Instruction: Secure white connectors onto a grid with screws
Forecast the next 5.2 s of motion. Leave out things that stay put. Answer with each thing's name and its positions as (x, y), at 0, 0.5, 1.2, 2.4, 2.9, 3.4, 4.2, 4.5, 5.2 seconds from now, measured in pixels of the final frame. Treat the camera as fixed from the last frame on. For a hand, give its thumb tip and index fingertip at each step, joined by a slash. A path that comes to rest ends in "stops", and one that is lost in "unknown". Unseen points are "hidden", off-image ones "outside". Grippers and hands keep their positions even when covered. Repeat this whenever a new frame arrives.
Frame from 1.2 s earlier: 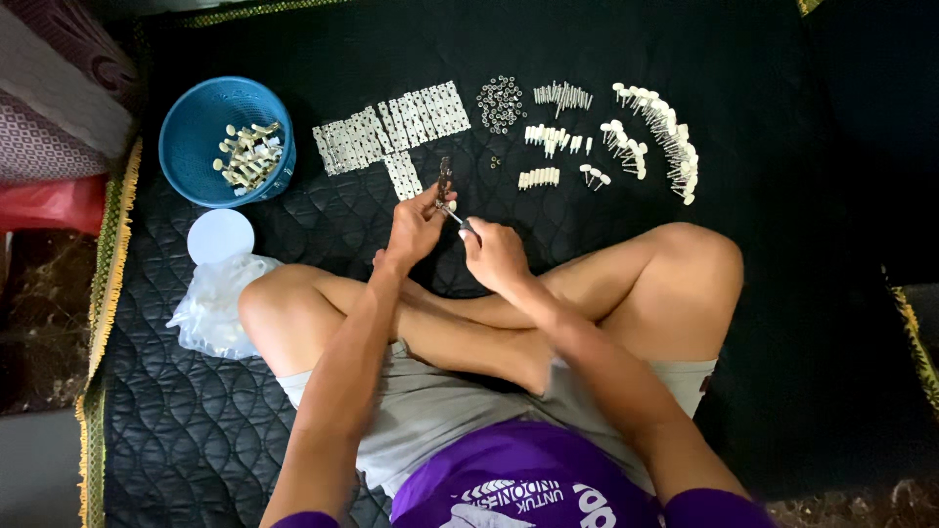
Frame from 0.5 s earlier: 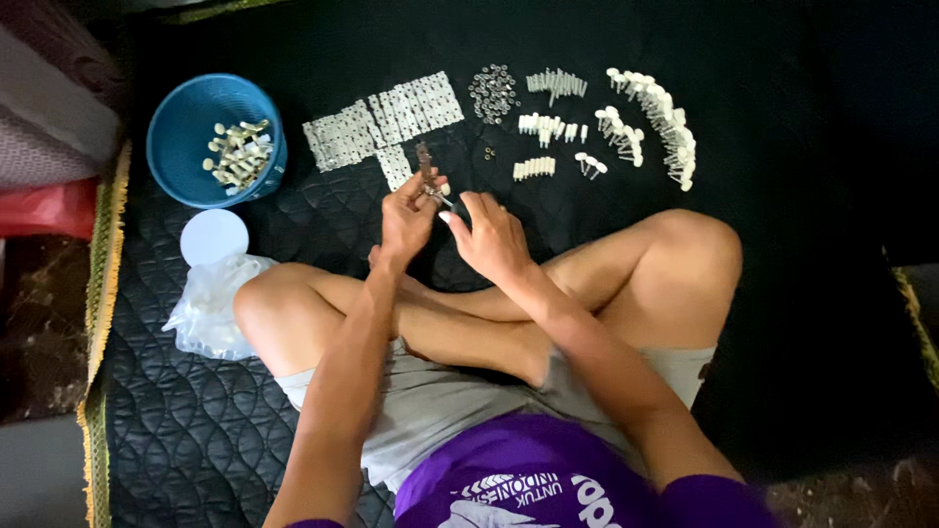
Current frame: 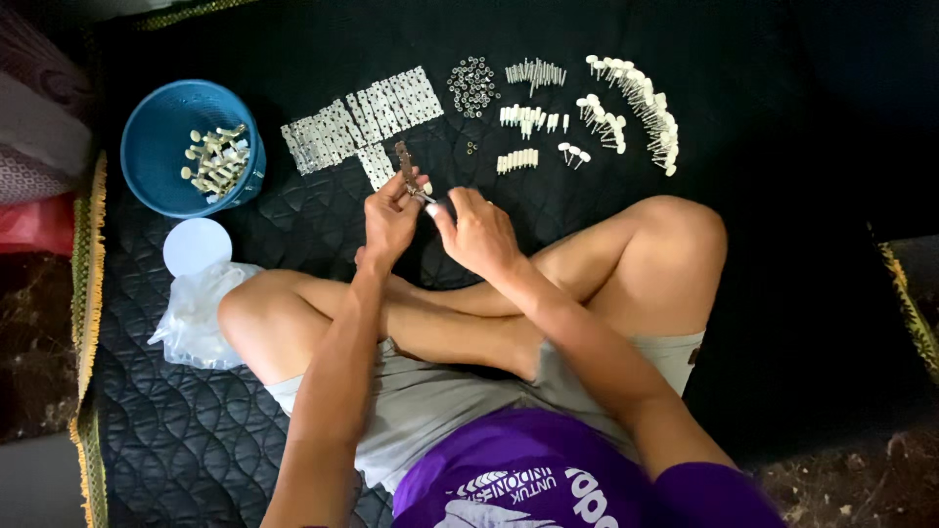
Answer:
metal mounting plate: (406, 167) (405, 167) (408, 169) (410, 168) (406, 166) (395, 168) (405, 181) (387, 173) (421, 178)
black-handled screwdriver: (440, 208) (441, 206) (436, 205) (437, 207) (439, 202) (449, 200) (469, 196) (485, 189) (545, 131)
white plastic roller post: hidden hidden hidden hidden hidden hidden (423, 218) (440, 202) hidden
white knob with metal shaft: (425, 189) (427, 189) (429, 191) (429, 191) (429, 192) (423, 189) (413, 216) (402, 198) (438, 207)
small metal gear: hidden hidden hidden hidden hidden hidden (405, 217) (395, 204) (426, 212)
left hand: (419, 201)/(412, 166) (424, 200)/(413, 166) (429, 201)/(417, 168) (429, 203)/(417, 167) (415, 194)/(416, 169) (409, 184)/(411, 169) (404, 207)/(419, 186) (393, 192)/(403, 170) (425, 197)/(437, 180)
right hand: (438, 210)/(451, 202) (439, 212)/(450, 207) (434, 217)/(435, 203) (441, 216)/(444, 213) (445, 215)/(443, 211) (451, 199)/(447, 185) (433, 217)/(429, 207) (448, 203)/(445, 191) (544, 144)/(553, 153)

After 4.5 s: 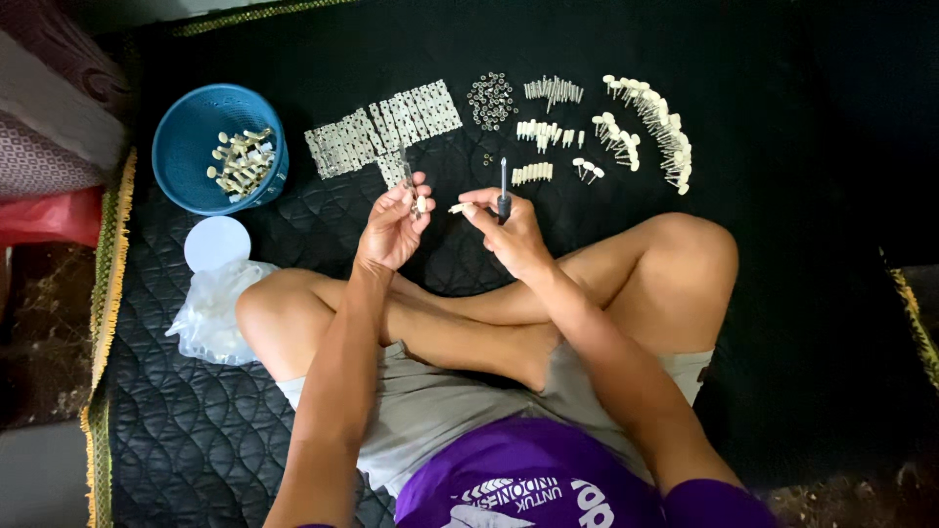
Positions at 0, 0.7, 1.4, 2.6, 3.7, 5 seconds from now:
metal mounting plate: (408, 179) (440, 185) (442, 187) (435, 194) (430, 186) (443, 201)
black-handled screwdriver: (503, 198) (561, 146) (558, 147) (454, 206) (475, 116) (517, 146)
white plastic roller post: (459, 208) hidden hidden (555, 171) stops
white knob with metal shaft: (421, 204) (456, 215) (461, 214) hidden (449, 208) hidden
small metal gear: (414, 210) (444, 218) (449, 219) (442, 210) (472, 124) hidden
left hand: (412, 198)/(423, 177) (443, 204)/(456, 188) (447, 204)/(456, 190) (433, 199)/(443, 199) (426, 185)/(441, 187) (449, 201)/(456, 209)
right hand: (466, 210)/(464, 199) (559, 158)/(568, 168) (558, 160)/(562, 166) (445, 213)/(446, 203) (476, 129)/(477, 117) (522, 147)/(512, 140)

